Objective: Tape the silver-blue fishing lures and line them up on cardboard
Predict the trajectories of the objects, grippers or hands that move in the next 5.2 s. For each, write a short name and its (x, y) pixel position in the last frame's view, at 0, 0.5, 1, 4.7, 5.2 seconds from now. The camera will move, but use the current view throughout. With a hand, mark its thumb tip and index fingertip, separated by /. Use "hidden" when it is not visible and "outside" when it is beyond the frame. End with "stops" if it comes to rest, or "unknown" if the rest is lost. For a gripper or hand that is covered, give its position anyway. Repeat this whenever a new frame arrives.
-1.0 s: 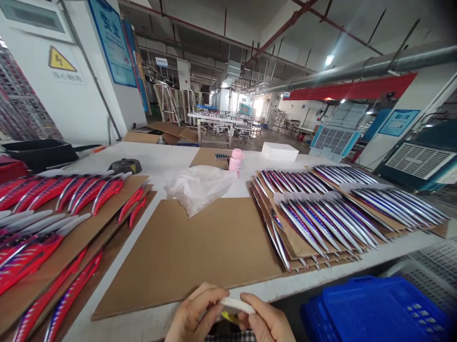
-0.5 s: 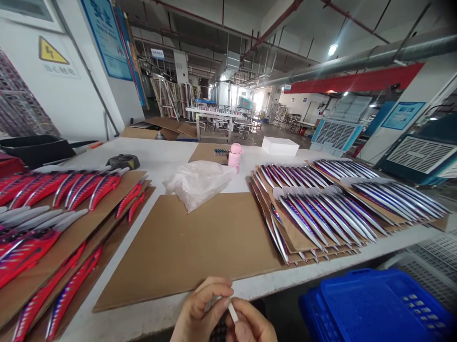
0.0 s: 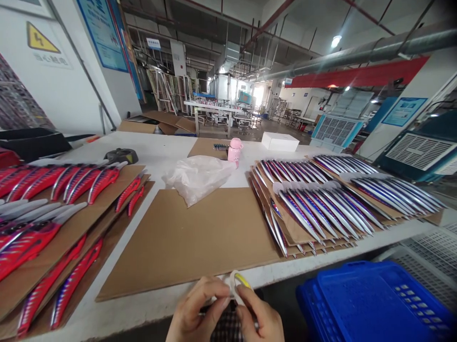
roll of masking tape: (241, 287) (249, 281) (242, 256) hidden hidden
translucent plastic bag: (199, 178) (199, 178) (199, 178) hidden (163, 169)
left hand: (222, 298)/(224, 295) (226, 295)/(232, 295) (225, 263)/(227, 274) unknown

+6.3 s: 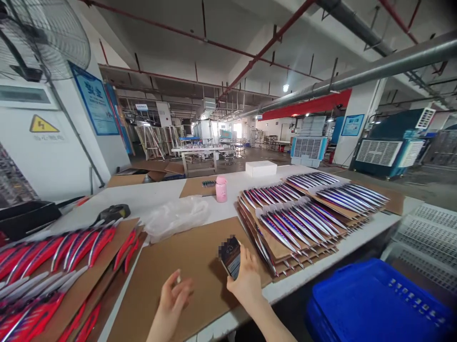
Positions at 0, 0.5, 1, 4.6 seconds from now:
black smartphone: (231, 258) (225, 278) (227, 283) (227, 220)
left hand: (187, 283)/(178, 274) (213, 254)/(210, 244) (209, 253)/(208, 245) (201, 308)/(202, 278)
right hand: (236, 279)/(242, 247) (233, 285)/(236, 262) (233, 289)/(234, 269) (218, 268)/(211, 263)

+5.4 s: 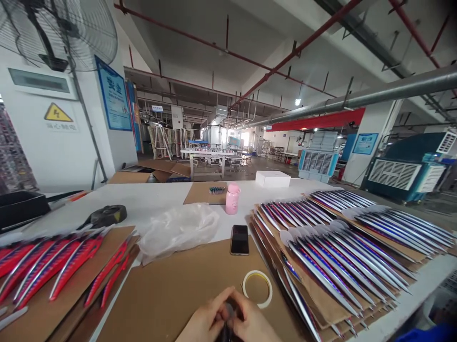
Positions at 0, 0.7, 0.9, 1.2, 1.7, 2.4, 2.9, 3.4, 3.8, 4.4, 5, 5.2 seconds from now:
silver-blue lure with red belly: (228, 325) outside outside outside (215, 341) (212, 341) outside (208, 341) (204, 338) (205, 339) outside outside
left hand: (217, 326)/(233, 292) (220, 323)/(227, 287) (220, 312)/(225, 309) (221, 323)/(230, 313) (218, 323)/(221, 327) (215, 325)/(222, 326) (217, 325)/(223, 329) (216, 325)/(220, 329) (216, 323)/(219, 330) (217, 323)/(220, 330) (199, 298)/(205, 298) (194, 316)/(197, 296)
right hand: (232, 324)/(221, 303) (233, 321)/(229, 327) (234, 321)/(232, 327) (234, 321)/(231, 329) (232, 323)/(231, 329) (233, 323)/(231, 328) (232, 323)/(228, 330) (228, 324)/(227, 326) (229, 314)/(230, 327) (232, 322)/(230, 328) (251, 291)/(243, 285) (253, 297)/(247, 289)

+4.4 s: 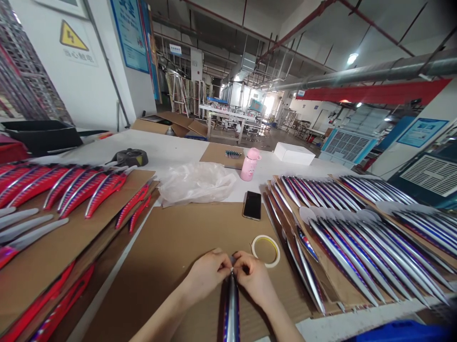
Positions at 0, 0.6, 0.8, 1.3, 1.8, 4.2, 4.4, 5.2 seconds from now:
roll of masking tape: (266, 251) (271, 249) (262, 248) (261, 274) (267, 323) (283, 270) stops
silver-blue lure with red belly: (231, 309) (221, 303) (223, 304) (275, 288) stops
silver-blue lure with red belly: hidden hidden hidden hidden hidden (198, 337) (206, 334) (210, 334)
left hand: (226, 270)/(228, 275) (212, 247)/(216, 247) (206, 259)/(209, 244) (240, 294)/(243, 267) outside unknown
right hand: (239, 272)/(238, 277) (260, 253)/(253, 245) (261, 257)/(256, 250) (268, 291)/(260, 288) outside/(248, 331) (222, 289)/(212, 273) (221, 291)/(209, 279) (221, 296)/(215, 302)

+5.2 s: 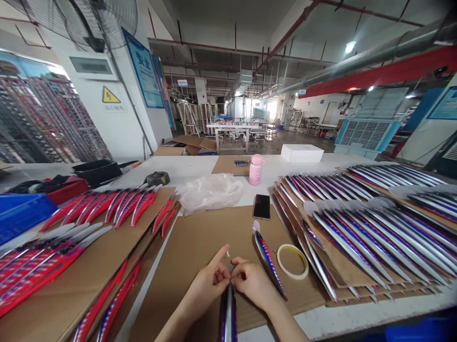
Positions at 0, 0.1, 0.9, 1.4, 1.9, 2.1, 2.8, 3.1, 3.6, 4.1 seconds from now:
left hand: (227, 281)/(226, 249) (226, 281)/(226, 250) (226, 281)/(225, 252) (227, 286)/(232, 276) (225, 284)/(226, 286) (223, 283)/(225, 285) (223, 281)/(227, 278) (224, 284)/(230, 287) (225, 282)/(227, 290) (224, 283)/(226, 291)

